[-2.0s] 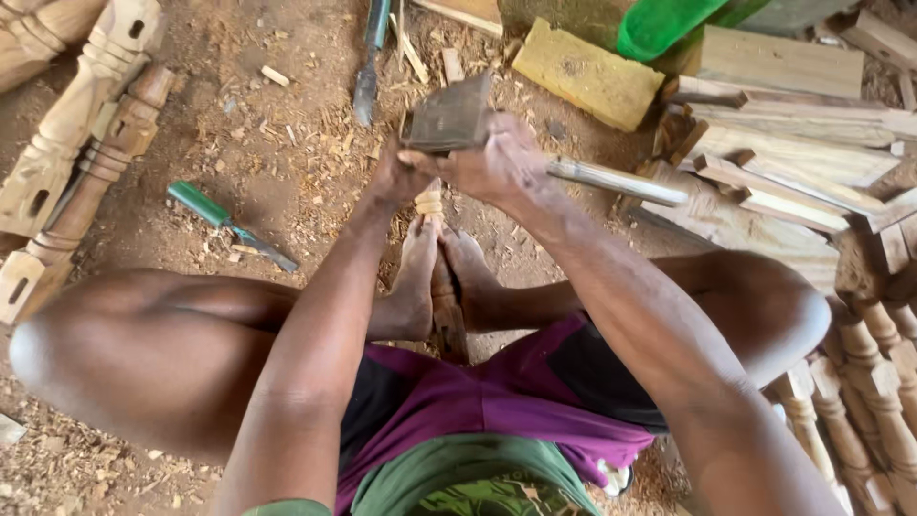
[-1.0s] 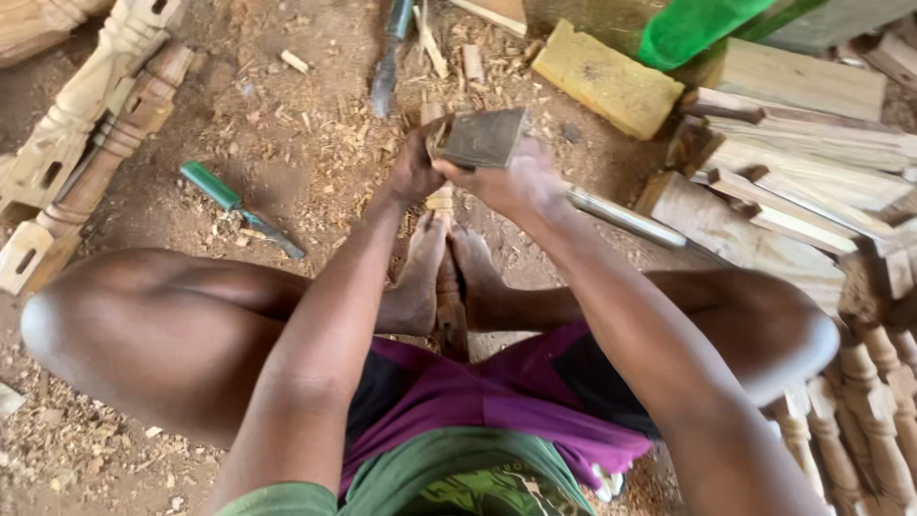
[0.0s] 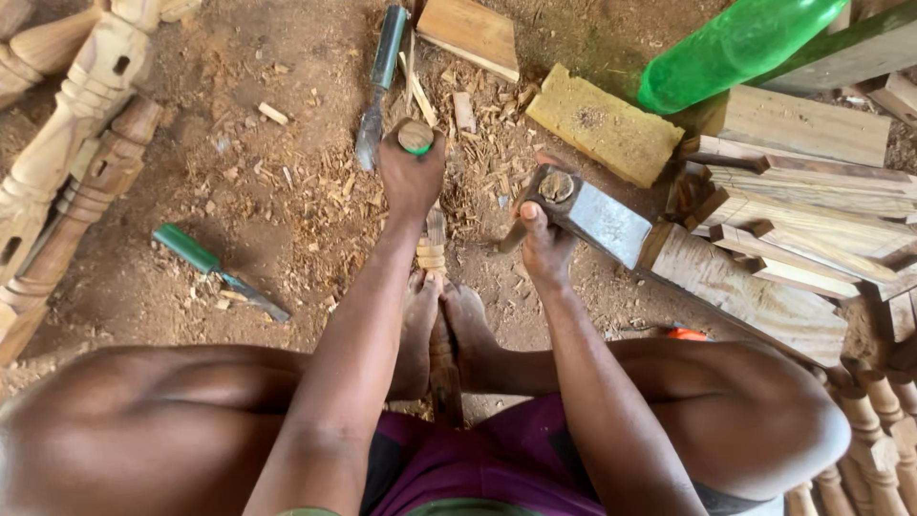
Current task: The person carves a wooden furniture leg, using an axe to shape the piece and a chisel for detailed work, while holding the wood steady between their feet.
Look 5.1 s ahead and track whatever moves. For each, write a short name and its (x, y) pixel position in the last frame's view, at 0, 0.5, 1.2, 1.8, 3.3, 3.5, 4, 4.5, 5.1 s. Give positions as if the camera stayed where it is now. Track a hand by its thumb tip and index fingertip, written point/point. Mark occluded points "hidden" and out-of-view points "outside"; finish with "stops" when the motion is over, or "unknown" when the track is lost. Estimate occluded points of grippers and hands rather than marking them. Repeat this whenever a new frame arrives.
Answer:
metal-handled axe (adze hammer): (576, 215) (566, 233) (572, 216) (589, 235) (519, 245) (522, 258) stops
chisel with bright green handle: (415, 143) (412, 132) (421, 113) (412, 175) (401, 205) (413, 209) (429, 247) (442, 296) (438, 176)
left hand: (434, 124)/(417, 125) (425, 84)/(418, 81) (458, 103)/(442, 102) (451, 163)/(422, 150) (448, 194)/(429, 197) (456, 202)/(436, 200) (462, 225)/(448, 223) (460, 290)/(461, 271) (456, 173)/(450, 159)
right hand: (531, 209)/(535, 189) (520, 220)/(546, 187) (528, 215)/(532, 197) (540, 225)/(543, 209) (506, 249)/(511, 240) (502, 227)/(511, 218) (449, 295)/(460, 230) (423, 322)/(425, 296) (426, 138)/(413, 126)

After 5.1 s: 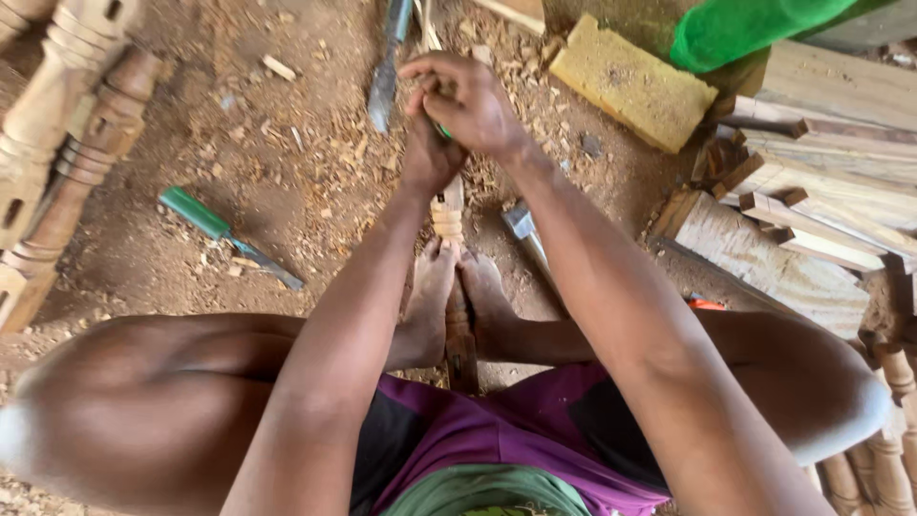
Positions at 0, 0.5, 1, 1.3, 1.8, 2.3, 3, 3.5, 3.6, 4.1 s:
metal-handled axe (adze hammer): (527, 236) (527, 236) (527, 236) (527, 236) (527, 236) (527, 236) (527, 236) (527, 236) (527, 236) (542, 251)
chisel with bright green handle: (443, 129) (458, 112) (458, 123) (455, 164) (436, 106) outside outside outside (40, 106) (340, 190)
carved wooden furniture leg: (451, 251) (451, 251) (451, 251) (451, 251) (451, 251) (451, 251) (445, 281) (431, 305) (433, 318) (474, 321)
left hand: (460, 127)/(454, 110) (476, 137)/(463, 119) (471, 148)/(474, 129) (471, 158)/(469, 143) (461, 135)/(461, 127) (417, 2)/outside (102, 109)/(77, 114) (137, 114)/(93, 98) (175, 134)/(140, 105) (391, 120)/(377, 95)
right hand: (431, 85)/(417, 71) (423, 71)/(422, 60) (419, 104)/(433, 102) (415, 146)/(440, 137) (413, 102)/(418, 93) (459, 169)/(476, 141) (442, 269)/(462, 228) (450, 275)/(458, 267) (457, 250)/(467, 238) (501, 226)/(537, 198)

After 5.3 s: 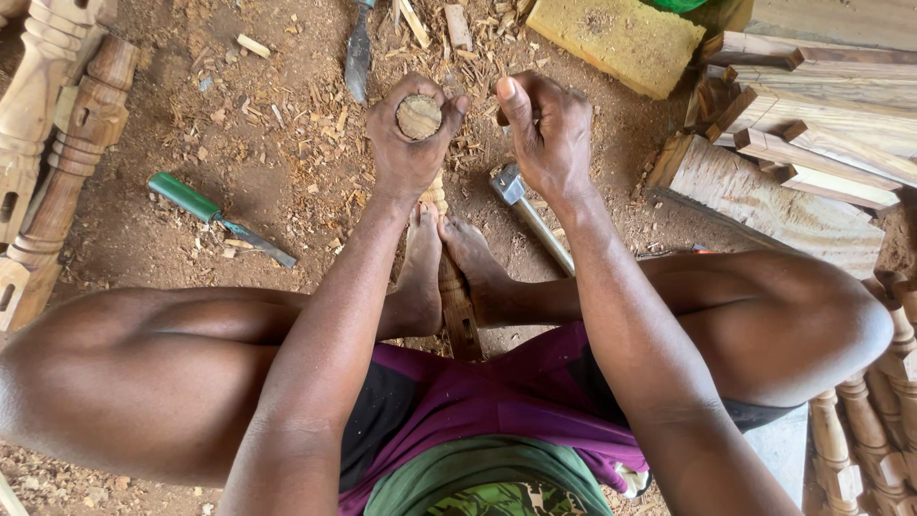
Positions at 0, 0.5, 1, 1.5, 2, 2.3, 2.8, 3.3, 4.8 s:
chisel with bright green handle: (418, 119) (449, 180) (441, 82) (492, 77) (450, 96) (455, 99) (433, 102) (448, 79) (460, 115)
left hand: (462, 100)/(446, 104) (461, 156)/(464, 143) (458, 103)/(458, 90) (498, 111)/(497, 90) (472, 126)/(447, 83) (471, 130)/(452, 94) (465, 115)/(457, 99) (469, 103)/(438, 39) (474, 146)/(471, 113)
right hand: (508, 90)/(505, 111) (441, 204)/(438, 132) (404, 79)/(422, 44) outside (408, 83)/(421, 83) (411, 86)/(423, 87) (402, 77)/(409, 82) (396, 35)/(415, 36) (422, 93)/(433, 91)

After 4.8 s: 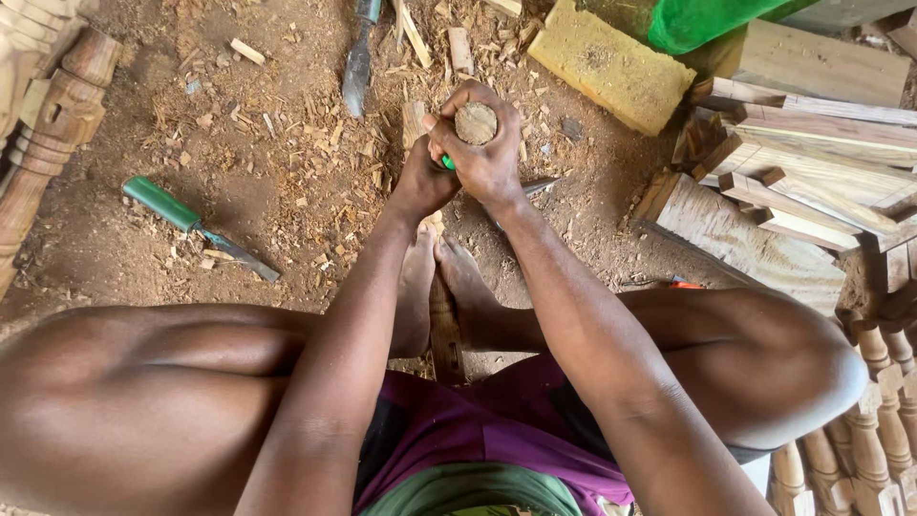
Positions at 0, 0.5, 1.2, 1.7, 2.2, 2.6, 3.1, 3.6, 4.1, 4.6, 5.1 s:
chisel with bright green handle: (464, 140) (461, 137) (455, 148) (447, 256) (466, 287) (460, 283) (462, 279) (465, 222) (442, 117) (476, 87) (466, 136)
left hand: (473, 169)/(471, 135) (472, 169)/(468, 143) (468, 177)/(447, 138) (469, 225)/(455, 205) (490, 240)/(480, 232) (482, 248)/(484, 234) (479, 241)/(476, 225) (475, 203)/(467, 191) (447, 133)/(461, 133) (498, 132)/(491, 92) (472, 164)/(472, 148)
right hand: (431, 120)/(444, 119) (425, 119)/(437, 116) (416, 141)/(429, 139) (422, 245)/(427, 235) (434, 293)/(446, 274) (427, 316)/(443, 282) (429, 308)/(446, 274) (432, 220)/(433, 205) (417, 111)/(421, 111) (459, 51)/(475, 41) (433, 109)/(447, 112)

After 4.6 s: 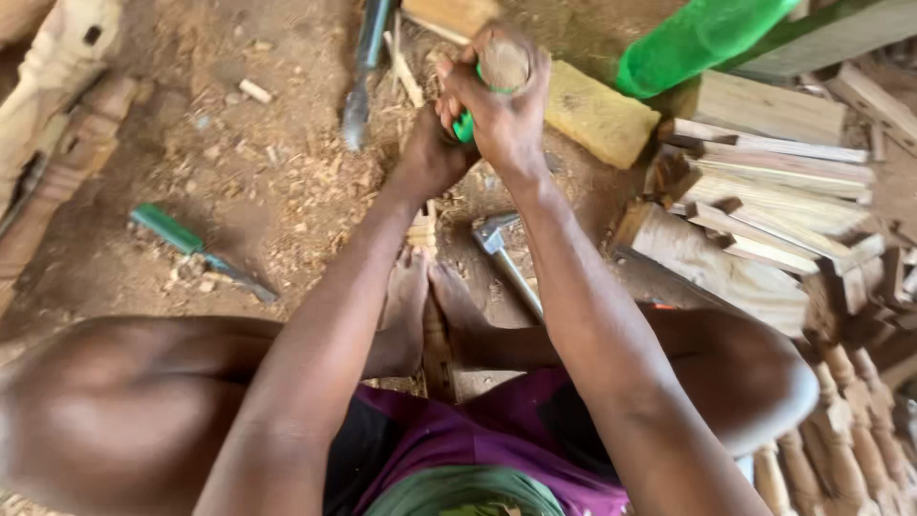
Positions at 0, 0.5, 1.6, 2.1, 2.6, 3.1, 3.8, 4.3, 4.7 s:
chisel with bright green handle: (468, 118) (459, 161) (455, 153) (450, 155) (469, 125) (445, 149) (449, 134) (444, 154) (447, 125)
left hand: (488, 157)/(482, 122) (464, 187)/(464, 172) (467, 174)/(472, 157) (466, 178)/(455, 159) (499, 146)/(495, 118) (454, 176)/(458, 157) (480, 158)/(474, 129) (457, 184)/(458, 161) (475, 155)/(470, 127)
right hand: (453, 87)/(468, 79) (429, 137)/(442, 139) (430, 112)/(438, 114) (423, 125)/(431, 132) (443, 55)/(461, 59) (417, 122)/(426, 129) (428, 72)/(436, 76) (414, 123)/(425, 132) (421, 65)/(432, 70)

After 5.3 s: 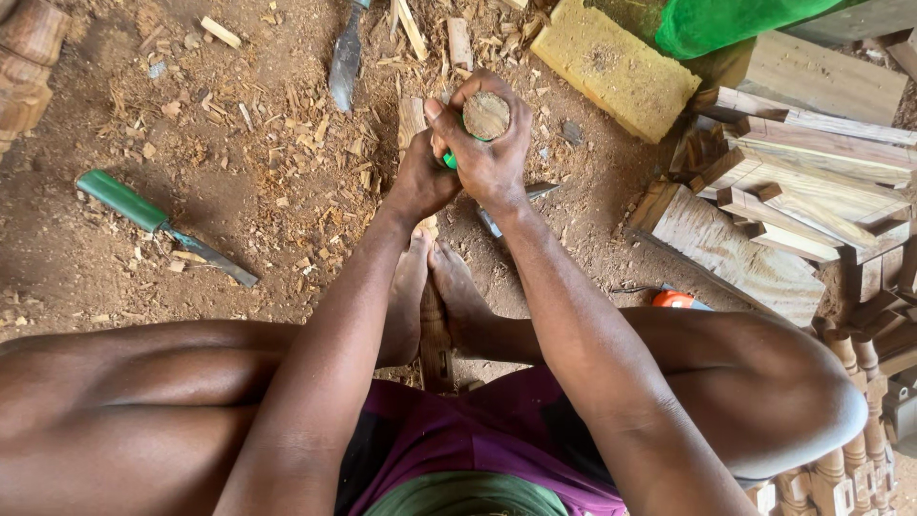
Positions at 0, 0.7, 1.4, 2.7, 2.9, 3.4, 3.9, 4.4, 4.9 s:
chisel with bright green handle: (466, 140) (462, 144) (451, 284) (462, 295) (461, 290) (466, 268) (461, 245) (472, 262) (453, 254)
left hand: (474, 174)/(474, 145) (475, 180)/(462, 136) (463, 242)/(460, 236) (456, 271)/(460, 256) (455, 264)/(454, 250) (461, 232)/(462, 237) (459, 216)/(469, 231) (469, 217)/(475, 222) (452, 196)/(451, 169)
right hand: (434, 106)/(450, 115) (420, 127)/(441, 127) (417, 289)/(430, 274) (464, 365)/(466, 319) (467, 353)/(466, 305) (473, 296)/(470, 262) (464, 264)/(466, 231) (470, 306)/(473, 242) (477, 329)/(500, 268)

